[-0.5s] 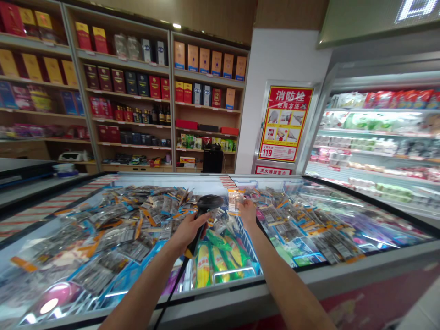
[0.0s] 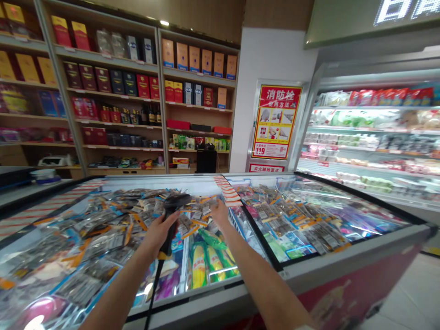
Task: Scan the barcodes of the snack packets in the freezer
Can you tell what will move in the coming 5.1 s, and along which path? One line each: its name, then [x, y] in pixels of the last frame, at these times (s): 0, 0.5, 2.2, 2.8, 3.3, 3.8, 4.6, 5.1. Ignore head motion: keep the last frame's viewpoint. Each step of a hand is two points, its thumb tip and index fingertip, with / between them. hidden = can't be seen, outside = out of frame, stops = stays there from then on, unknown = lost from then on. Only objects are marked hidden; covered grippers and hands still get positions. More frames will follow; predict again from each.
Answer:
black handheld barcode scanner: [174, 207] [187, 208] [208, 199] [195, 198] [169, 201] [200, 193] [202, 195] [198, 196]
clear snack packet with white label: hidden hidden [231, 198] [228, 199] [199, 206] hidden hidden hidden
left hand: [181, 212]/[177, 223] [194, 213]/[191, 225] [212, 202]/[208, 211] [201, 203]/[197, 212] [176, 206]/[172, 217] [206, 198]/[202, 206] [208, 200]/[203, 209] [203, 201]/[200, 209]
right hand: [213, 207]/[213, 200] [236, 201]/[237, 196] [236, 201]/[233, 196] [232, 201]/[230, 198] [206, 205]/[206, 200] [240, 198]/[240, 193] [254, 205]/[261, 205] [252, 209]/[258, 201]

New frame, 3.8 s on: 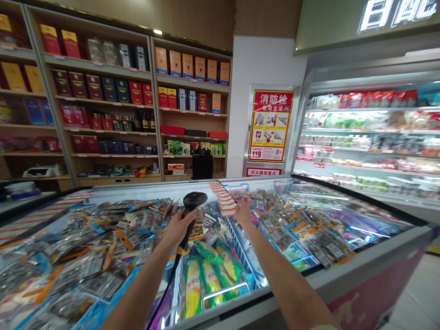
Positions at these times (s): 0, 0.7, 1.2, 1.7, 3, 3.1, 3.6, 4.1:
black handheld barcode scanner: [192, 204] [196, 206] [191, 207] [193, 206] [201, 208] [195, 206] [149, 218] [146, 219]
clear snack packet with blue trim: hidden hidden [251, 210] hidden [231, 204] [231, 204] [199, 210] [183, 218]
left hand: [199, 210]/[196, 219] [202, 212]/[197, 222] [197, 213]/[193, 223] [197, 212]/[194, 223] [203, 213]/[201, 224] [199, 212]/[197, 223] [155, 221]/[152, 234] [155, 221]/[152, 234]
right hand: [238, 206]/[237, 201] [253, 213]/[260, 213] [251, 218]/[256, 209] unknown

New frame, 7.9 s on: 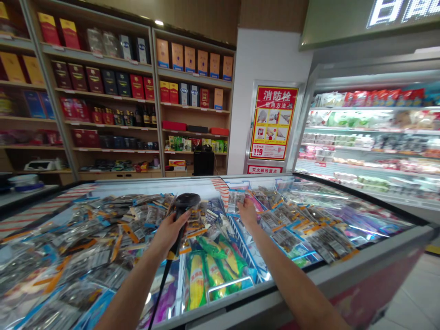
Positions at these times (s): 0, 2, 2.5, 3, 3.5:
black handheld barcode scanner: [184, 206] [191, 203] [193, 205] stops
left hand: [193, 212]/[188, 224] [199, 211]/[195, 222] stops

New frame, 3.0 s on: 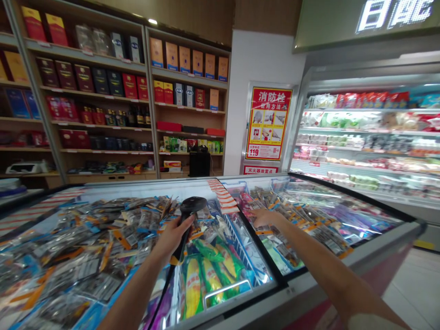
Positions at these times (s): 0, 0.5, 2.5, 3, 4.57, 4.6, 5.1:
black handheld barcode scanner: [190, 209] [190, 211] [176, 208] [174, 205] [194, 211] stops
clear snack packet with orange trim: hidden [261, 199] hidden [202, 211] hidden hidden hidden
left hand: [196, 216]/[192, 230] [196, 216]/[192, 229] [184, 211]/[181, 224] [181, 210]/[179, 222] [196, 217]/[196, 233] [197, 217]/[197, 233] [196, 217]/[200, 228]
right hand: [257, 228]/[247, 213] [263, 195]/[265, 197] unknown

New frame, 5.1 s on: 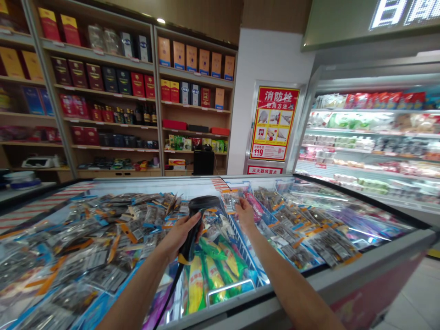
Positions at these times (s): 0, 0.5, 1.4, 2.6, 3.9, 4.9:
black handheld barcode scanner: [201, 207] [192, 205] [193, 205] [202, 210] [196, 206] [210, 215]
left hand: [202, 213]/[205, 225] [197, 210]/[196, 224] [199, 211]/[197, 224] [204, 216]/[205, 228] [200, 213]/[199, 224] [213, 221]/[211, 234]

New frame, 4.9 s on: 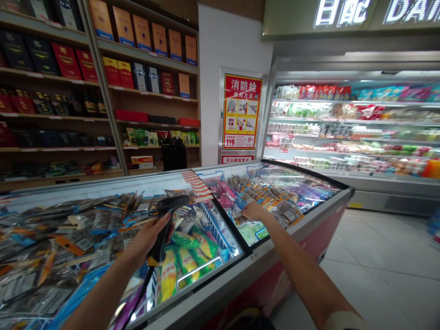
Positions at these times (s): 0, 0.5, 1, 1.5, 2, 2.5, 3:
black handheld barcode scanner: [170, 208] [185, 198] [169, 199] [170, 201] [179, 206] [178, 209] [183, 210]
clear snack packet with white label: hidden [228, 189] [205, 199] [208, 204] [216, 184] [212, 189] [211, 190]
left hand: [173, 214]/[173, 227] [188, 204]/[188, 213] [172, 205]/[175, 215] [171, 205]/[174, 218] [181, 209]/[181, 224] [181, 218]/[176, 227] [186, 219]/[178, 231]
right hand: [242, 213]/[243, 217] [234, 194]/[233, 188] [209, 198]/[211, 200] [211, 201]/[214, 198] [222, 187]/[226, 186] [221, 187]/[221, 186] [221, 186]/[221, 184]

